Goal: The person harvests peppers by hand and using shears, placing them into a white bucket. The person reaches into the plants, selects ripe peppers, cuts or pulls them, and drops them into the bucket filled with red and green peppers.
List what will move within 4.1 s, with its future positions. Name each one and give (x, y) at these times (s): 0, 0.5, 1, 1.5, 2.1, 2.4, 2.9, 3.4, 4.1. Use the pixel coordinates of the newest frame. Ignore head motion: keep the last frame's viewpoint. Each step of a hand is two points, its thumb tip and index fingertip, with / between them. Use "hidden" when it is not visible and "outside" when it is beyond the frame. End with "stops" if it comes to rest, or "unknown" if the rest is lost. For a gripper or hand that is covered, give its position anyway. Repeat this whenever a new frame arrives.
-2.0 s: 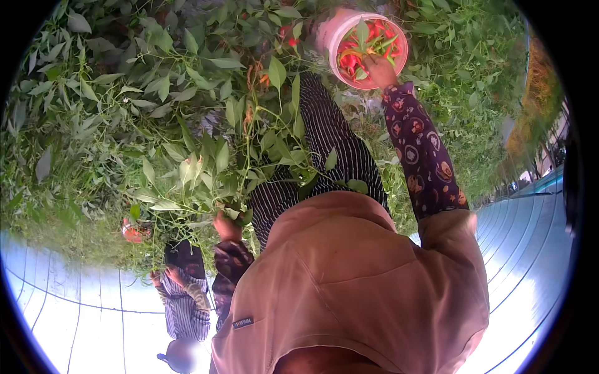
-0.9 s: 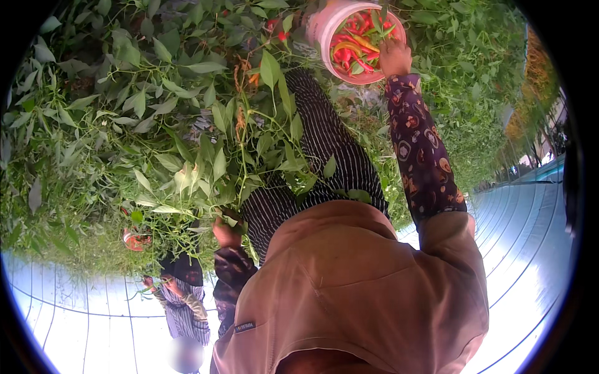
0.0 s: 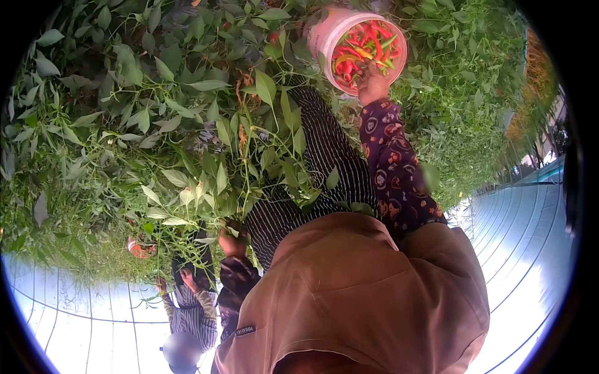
curved red chili pepper: hidden hidden hidden (288, 90) (288, 109) (301, 117) (323, 146) (392, 70) hidden
yellow-orange chili pepper: hidden hidden hidden (247, 101) (260, 113) (277, 121) (312, 149) (383, 65) hidden
leafy pepper branch: hidden (248, 153) (258, 139) (235, 162) (250, 151) (253, 156) (267, 157) (263, 157) (260, 161)
left hand: (224, 222)/(229, 221) (236, 221)/(224, 218) (230, 194)/(220, 192) (221, 244)/(204, 248) (269, 164)/(264, 134) (278, 160)/(278, 144) (283, 167)/(279, 157) (279, 177)/(276, 170) (286, 179)/(280, 169)
right hand: (370, 60)/(362, 58) (245, 25)/(245, 6) (275, 68)/(274, 60) (279, 145)/(281, 134) (282, 157)/(286, 145) (283, 139)/(280, 137) (300, 167)/(302, 157) (374, 72)/(382, 68) (251, 156)/(241, 150)

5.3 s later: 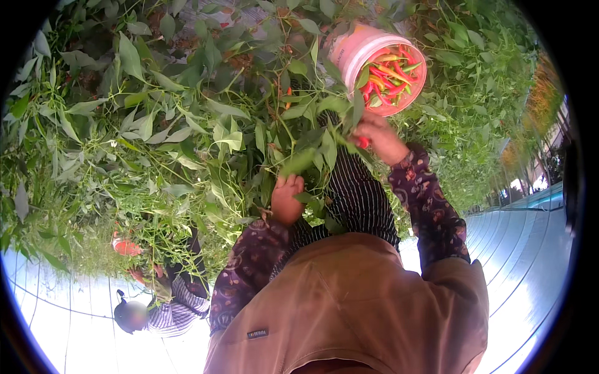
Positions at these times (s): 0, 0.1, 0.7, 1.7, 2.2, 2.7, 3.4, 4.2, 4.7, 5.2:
small red chili pepper: (362, 142) (381, 116) (379, 133) hidden hidden hidden hidden hidden hidden hidden
straight red chili pepper: hidden hidden hidden hidden hidden hidden (343, 113) (355, 134) (350, 231) (405, 89)
leafy pepper branch: hidden hidden hidden hidden hidden hidden (299, 153) (297, 166) stops
left hand: (301, 193)/(300, 183) (302, 194)/(301, 181) (302, 193)/(302, 183) (304, 197)/(302, 184) (302, 198)/(302, 188) (303, 193)/(300, 175) (315, 156)/(314, 131) (303, 164)/(305, 146) (286, 154)/(289, 142) (295, 160)/(296, 149)
right hand: (356, 133)/(346, 128) (372, 102)/(367, 94) (375, 93)/(373, 108) (404, 27)/(397, 24) (318, 44)/(311, 46) (290, 56)/(286, 54) (290, 130)/(286, 109) (364, 141)/(346, 136) (349, 218)/(346, 212) (400, 89)/(410, 80)

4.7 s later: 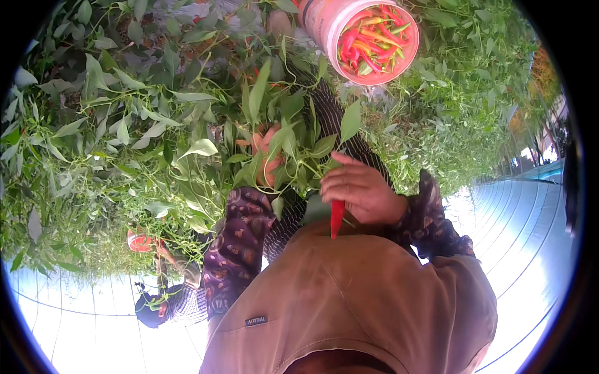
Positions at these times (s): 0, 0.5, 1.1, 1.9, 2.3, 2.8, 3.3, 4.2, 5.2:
straight red chili pepper: (337, 215) (396, 54) hidden hidden hidden hidden hidden hidden hidden
long red chili pepper: hidden hidden hidden (193, 27) (280, 114) (288, 104) (368, 53) hidden hidden
leafy pepper branch: (285, 145) (288, 141) (292, 162) (293, 163) (281, 165) (267, 162) (278, 150) (281, 152) (294, 140)
left hand: (274, 135)/(278, 123) (285, 140)/(285, 128) (272, 139)/(289, 126) (291, 139)/(294, 128) (269, 138)/(255, 123) (249, 126)/(250, 115) (253, 126)/(246, 114) (261, 133)/(251, 119) (293, 123)/(283, 108)
right hand: (337, 201)/(331, 195) (389, 55)/(400, 44) (182, 13)/(186, 11) (211, 32)/(196, 44) (251, 123)/(246, 109) (253, 113)/(257, 109) (325, 60)/(327, 62) (285, 41)/(288, 38) (323, 117)/(325, 105)

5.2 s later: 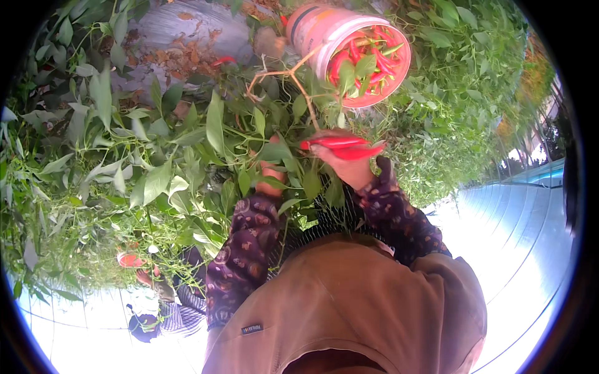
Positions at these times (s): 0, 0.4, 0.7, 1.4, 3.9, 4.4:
pair of red chili peppers: (344, 147) (414, 91) (388, 50) hidden hidden hidden
leafy pepper branch: (285, 164) (286, 173) (286, 173) (288, 177) hidden hidden
left hand: (284, 146)/(274, 130) (256, 161)/(259, 152) (251, 161)/(257, 152) (261, 167)/(266, 157) (230, 128)/(219, 117) (71, 145)/(60, 139)
right hand: (317, 146)/(318, 134) (400, 84)/(392, 87) (390, 95)/(397, 89) outside (234, 180)/(235, 174) (235, 172)/(236, 168)

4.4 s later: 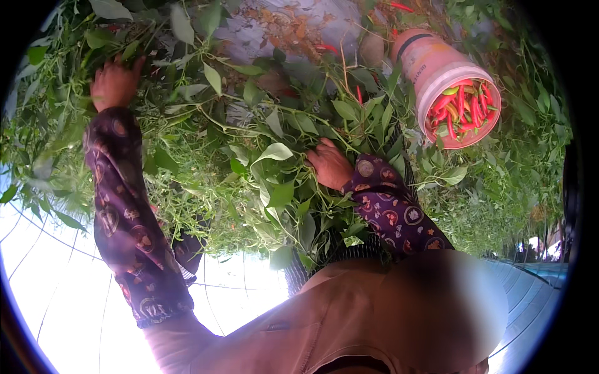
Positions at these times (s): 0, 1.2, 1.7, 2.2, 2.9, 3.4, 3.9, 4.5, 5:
handful of red and green chili peppers: hidden hidden hidden (184, 46) (236, 173) (184, 95) (135, 182) (165, 219) (238, 158)
long leafy pepper branch: hidden (117, 117) (117, 117) (117, 117) (117, 117) (117, 117) (124, 119) (127, 153) (244, 98)
left hand: (137, 66)/(125, 55) (248, 125)/(231, 112) (260, 131)/(242, 115) (263, 127)/(246, 114) (223, 131)/(214, 123) (231, 116)/(227, 115) (237, 125)/(229, 123) (214, 137)/(198, 133) (227, 119)/(206, 91)
right hand: (308, 162)/(310, 159) (248, 96)/(228, 70) (197, 50)/(197, 48) (176, 67)/(178, 69) (214, 165)/(222, 156) (182, 110)/(177, 104) (154, 155)/(153, 147) (178, 207)/(168, 195) (230, 176)/(236, 175)

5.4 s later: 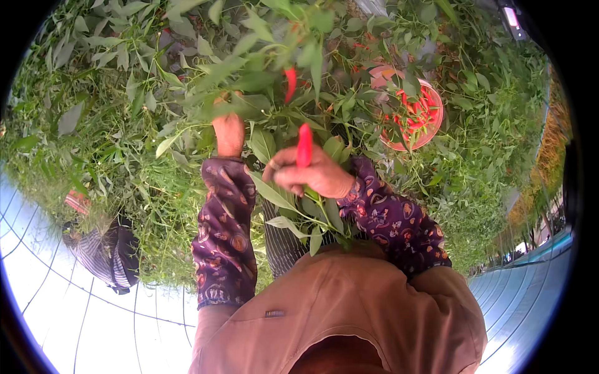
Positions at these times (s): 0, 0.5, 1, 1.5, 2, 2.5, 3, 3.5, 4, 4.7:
handful of red and green chili peppers: (304, 146) (302, 64) (305, 92) (423, 90) (333, 71) (336, 95) (402, 165) (468, 157) (467, 168) (398, 181)
long leafy pepper branch: (257, 79) (257, 81) (265, 85) (281, 94) (278, 99) (282, 106) (336, 132) (289, 128) (429, 70) (429, 70)
left hand: (239, 100)/(239, 96) (236, 97)/(235, 93) (248, 106)/(247, 105) (249, 122)/(254, 113) (252, 121)/(256, 123) (259, 129)/(263, 125) (295, 139)/(291, 131) (243, 133)/(240, 127) (466, 174)/(475, 119) (395, 202)/(382, 205)
right hand: (283, 169)/(281, 170) (280, 87)/(292, 62) (326, 89)/(334, 83) (390, 90)/(390, 79) (324, 96)/(322, 68) (356, 92)/(358, 86) (416, 159)/(417, 151) (475, 146)/(468, 138) (446, 169)/(447, 146) (404, 182)/(410, 174)

